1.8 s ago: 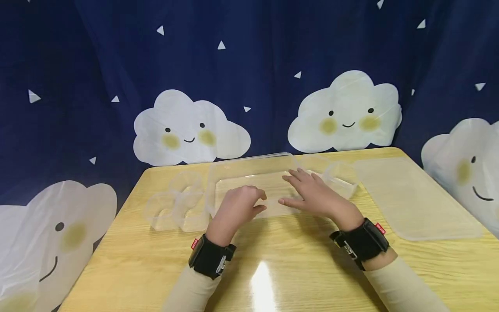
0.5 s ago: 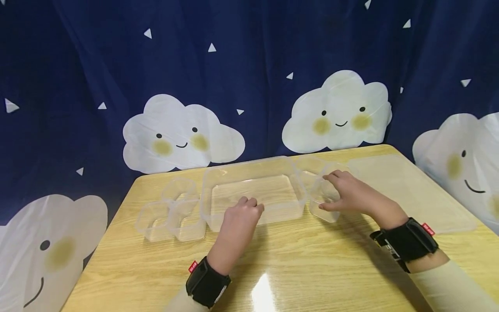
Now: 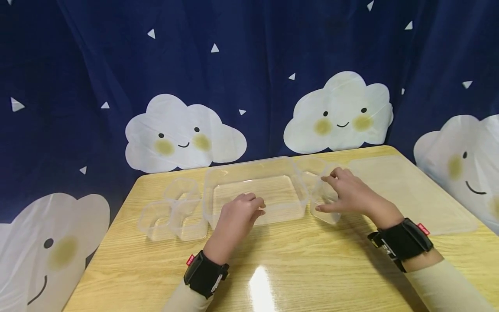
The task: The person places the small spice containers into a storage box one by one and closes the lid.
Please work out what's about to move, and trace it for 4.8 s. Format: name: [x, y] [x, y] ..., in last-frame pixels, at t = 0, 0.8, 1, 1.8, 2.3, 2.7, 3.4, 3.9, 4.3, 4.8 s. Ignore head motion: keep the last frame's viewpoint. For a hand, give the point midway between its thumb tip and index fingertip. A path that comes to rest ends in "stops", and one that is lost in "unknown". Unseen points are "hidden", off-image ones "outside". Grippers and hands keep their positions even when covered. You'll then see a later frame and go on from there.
small clear spice container: [327, 202] [332, 208] [333, 208] [303, 166] [279, 173] [280, 182] [280, 182] [280, 181] [278, 179] [277, 177]
right hand: [321, 194] [331, 202] [333, 199] [304, 162] [280, 167] [280, 176] [281, 176] [282, 173] [283, 174] [289, 179]

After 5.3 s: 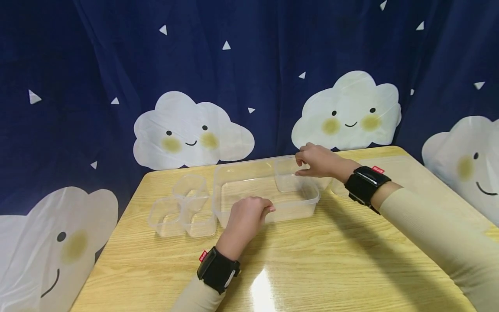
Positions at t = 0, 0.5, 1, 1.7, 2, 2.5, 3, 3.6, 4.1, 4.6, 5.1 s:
small clear spice container: [345, 183] [345, 183] [349, 181] [351, 170] [353, 159] [334, 155] [310, 163] [298, 180] [298, 188] [298, 193] [298, 194]
right hand: [302, 171] [334, 163] [348, 173] [353, 164] [354, 153] [336, 149] [309, 160] [299, 179] [299, 185] [299, 189] [299, 192]

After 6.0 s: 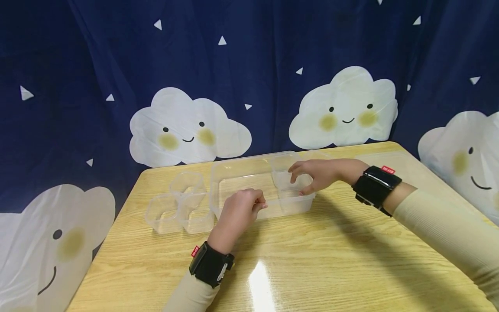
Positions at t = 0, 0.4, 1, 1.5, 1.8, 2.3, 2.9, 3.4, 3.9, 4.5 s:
right hand: [298, 189] [296, 186] [283, 196] [279, 190] [278, 190] [280, 191] [306, 153] [318, 163] [317, 162] [323, 162]

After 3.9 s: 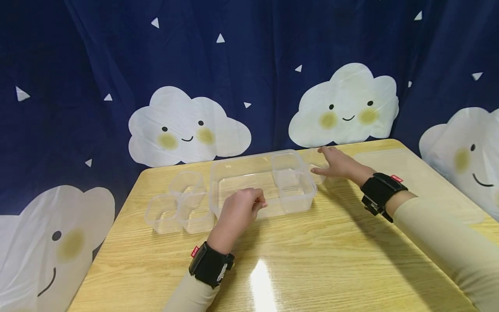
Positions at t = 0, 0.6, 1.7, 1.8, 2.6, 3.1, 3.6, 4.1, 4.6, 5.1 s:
large clear storage box: [263, 184] [263, 184] [269, 185] [271, 184] [283, 185] stops
small clear spice container: [317, 166] [322, 165] [322, 147] [322, 145] [295, 142] [277, 153] [273, 177] [276, 182] [277, 182] [278, 178]
left hand: [268, 206] [267, 204] [252, 208] [254, 208] [270, 206] stops
right hand: [318, 160] [323, 160] [327, 143] [326, 141] [300, 142] [281, 155] [278, 174] [279, 179] [276, 178] [281, 175]

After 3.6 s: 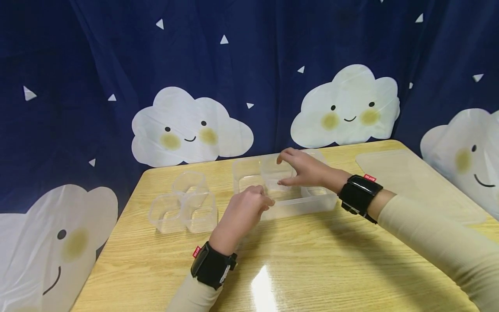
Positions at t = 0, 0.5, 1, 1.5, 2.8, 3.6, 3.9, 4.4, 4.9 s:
left hand: [272, 206] [272, 207] [271, 206] [272, 207] [272, 207] [273, 206] [273, 205] [263, 200] [233, 187]
right hand: [281, 174] [282, 179] [279, 178] [284, 175] [272, 186] [296, 160] [316, 157] [311, 155] [311, 155]

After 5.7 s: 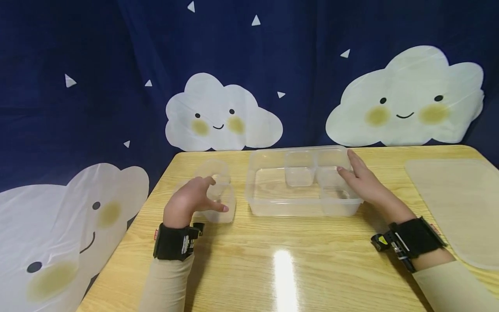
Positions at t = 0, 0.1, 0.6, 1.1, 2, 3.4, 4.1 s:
small clear spice container: [219, 204] [220, 204] [222, 204] [222, 204] [265, 171] [303, 191] [304, 193]
left hand: [223, 196] [223, 197] [228, 197] [230, 195] [268, 159] [306, 182] [308, 185]

